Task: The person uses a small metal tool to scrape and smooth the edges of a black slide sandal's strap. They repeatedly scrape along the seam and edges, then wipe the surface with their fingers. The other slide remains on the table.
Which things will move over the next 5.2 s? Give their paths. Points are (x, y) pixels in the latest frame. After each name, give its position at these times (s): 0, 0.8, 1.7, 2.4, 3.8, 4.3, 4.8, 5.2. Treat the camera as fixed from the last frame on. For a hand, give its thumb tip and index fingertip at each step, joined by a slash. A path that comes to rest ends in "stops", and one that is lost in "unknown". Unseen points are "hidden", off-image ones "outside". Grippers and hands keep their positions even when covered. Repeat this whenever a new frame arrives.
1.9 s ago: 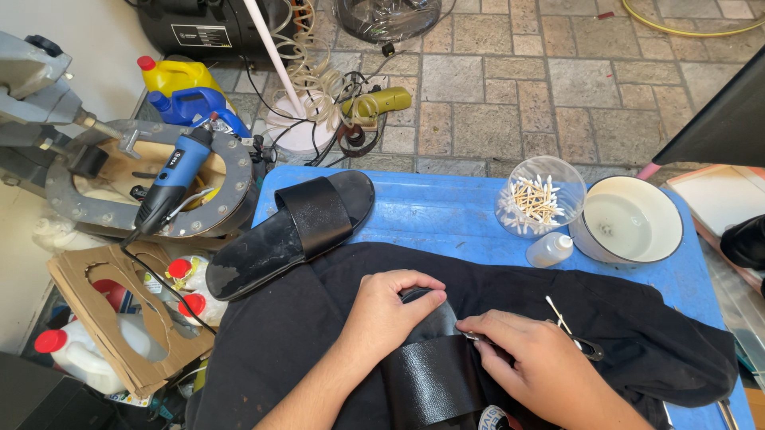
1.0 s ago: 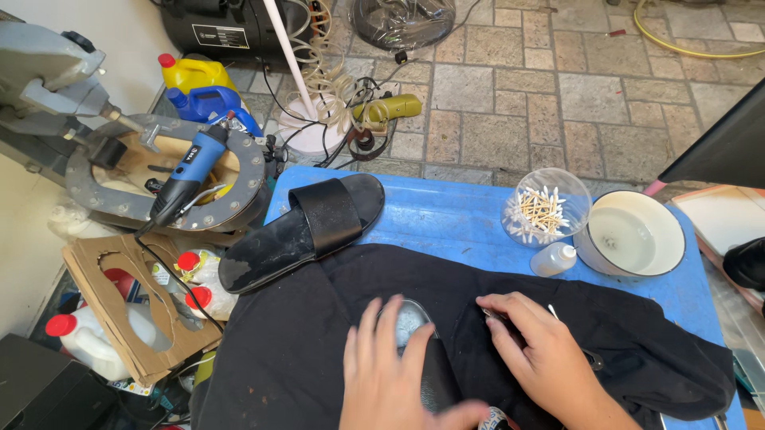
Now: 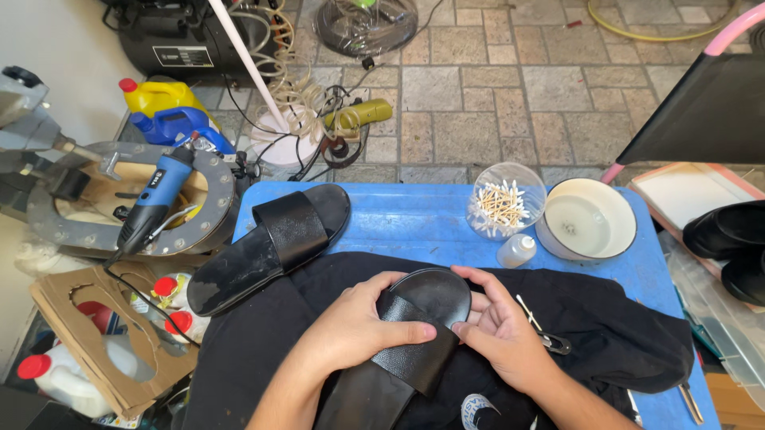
black slide sandal: (397, 364) (389, 373) (384, 375) (385, 373) (386, 375) (409, 362) stops
left hand: (426, 331)/(410, 283) (408, 342)/(411, 295) (406, 340)/(407, 295) (406, 340)/(408, 296) (406, 331)/(412, 300) (418, 311)/(407, 283) (462, 301)/(453, 265) (454, 286)/(458, 262)
right hand: (455, 329)/(451, 270) (450, 335)/(440, 281) (443, 336)/(435, 282) (449, 329)/(438, 281) (455, 329)/(444, 279) (440, 342)/(437, 294) (431, 338)/(439, 299) (431, 339)/(437, 300)

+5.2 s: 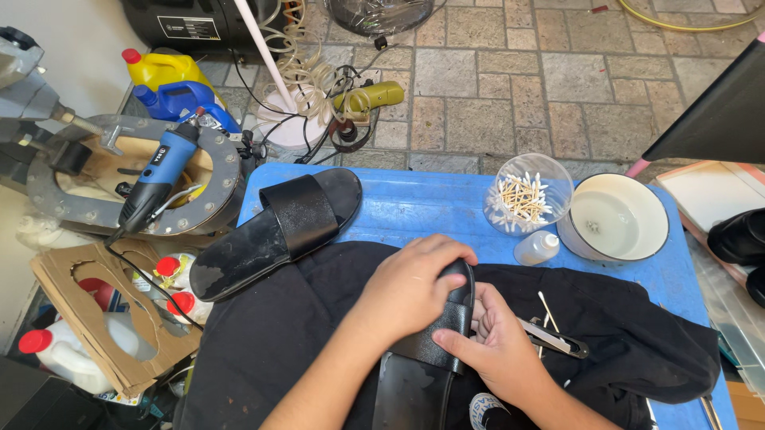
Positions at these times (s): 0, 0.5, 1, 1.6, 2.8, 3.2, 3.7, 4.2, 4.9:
black slide sandal: (421, 358) (422, 355) (419, 355) (411, 337) (355, 331) (342, 311) stops
slim metal utility knife: (539, 333) (539, 333) (539, 333) (539, 333) (539, 333) (489, 307) (477, 325) (478, 325) (451, 323)
left hand: (468, 284)/(474, 259) (464, 296)/(471, 263) (460, 302)/(470, 263) (458, 372)/(363, 275) (400, 385)/(375, 297) (394, 325)/(348, 268) (395, 296)/(393, 255) (389, 295)/(387, 255) (394, 288)/(390, 251)
right hand: (440, 336)/(448, 296) (439, 337)/(446, 296) (438, 338)/(445, 297) (457, 330)/(449, 289) (422, 352)/(421, 288) (482, 316)/(485, 292) (467, 335)/(458, 311) (461, 332)/(456, 315) (443, 331)/(438, 309)

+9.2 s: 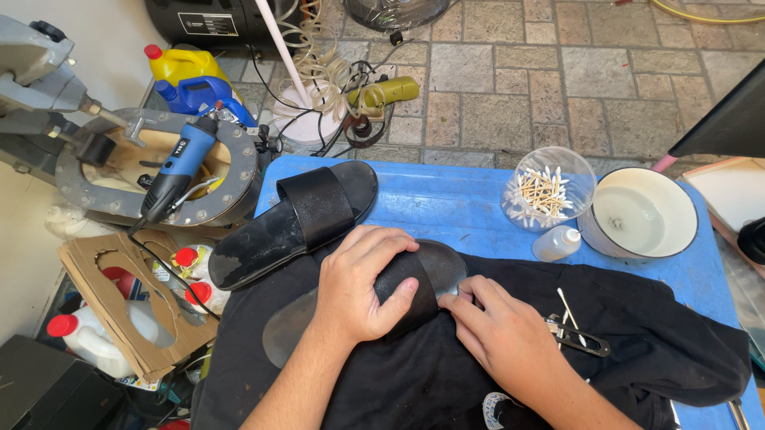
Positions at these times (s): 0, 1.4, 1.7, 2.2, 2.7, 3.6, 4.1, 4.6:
right hand: (457, 326)/(446, 302) (463, 321)/(464, 306) (462, 314)/(464, 299) (458, 318)/(461, 304) (462, 310)/(464, 297) stops

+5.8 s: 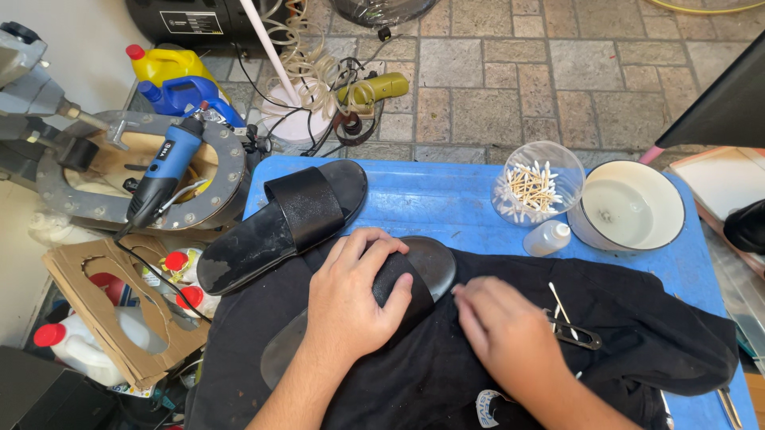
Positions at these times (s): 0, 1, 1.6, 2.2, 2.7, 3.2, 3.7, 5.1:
black slide sandal: (359, 309) (360, 312) (359, 313) (369, 323) stops
slim metal utility knife: hidden (477, 314) (483, 307) (509, 298) (506, 306) (505, 314) (502, 313) (501, 320)
left hand: (407, 280)/(402, 255) (409, 284)/(404, 256) (408, 286)/(402, 257) (410, 306)/(410, 272) (413, 316)/(413, 280) (414, 313)/(412, 278) (412, 304)/(409, 275) (412, 304)/(410, 275)
right hand: (458, 307)/(462, 296) (462, 310)/(466, 298) (467, 306)/(470, 296) (494, 306)/(490, 288) (489, 310)/(487, 297) (486, 319)/(488, 309) (485, 316)/(490, 308) (482, 320)/(494, 316)

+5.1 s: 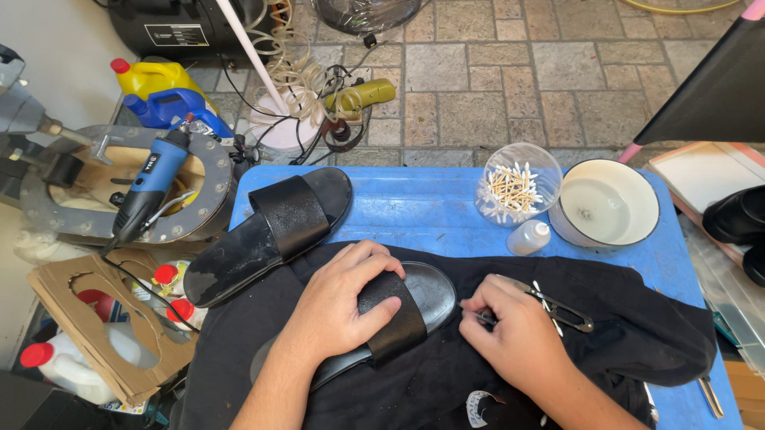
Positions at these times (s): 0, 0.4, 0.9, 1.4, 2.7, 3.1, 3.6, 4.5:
black slide sandal: (356, 327) (354, 328) (345, 318) (343, 317) (339, 319) (337, 319) (365, 333) (412, 266)
slim metal utility knife: (485, 318) (478, 324) (471, 302) (458, 314) (452, 319) (468, 293) (510, 276) (483, 326)
left hand: (395, 307)/(393, 278) (396, 305)/(394, 279) (382, 284)/(380, 259) (378, 280)/(379, 259) (380, 281)/(378, 261) (368, 273)/(359, 233) (408, 367)/(408, 304) (441, 302)/(403, 270)
right hand: (466, 319)/(478, 315) (463, 323)/(475, 315) (454, 302)/(456, 287) (442, 308)/(444, 297) (435, 314)/(438, 304) (453, 295)/(457, 285) (493, 274)/(500, 263) (470, 340)/(468, 323)

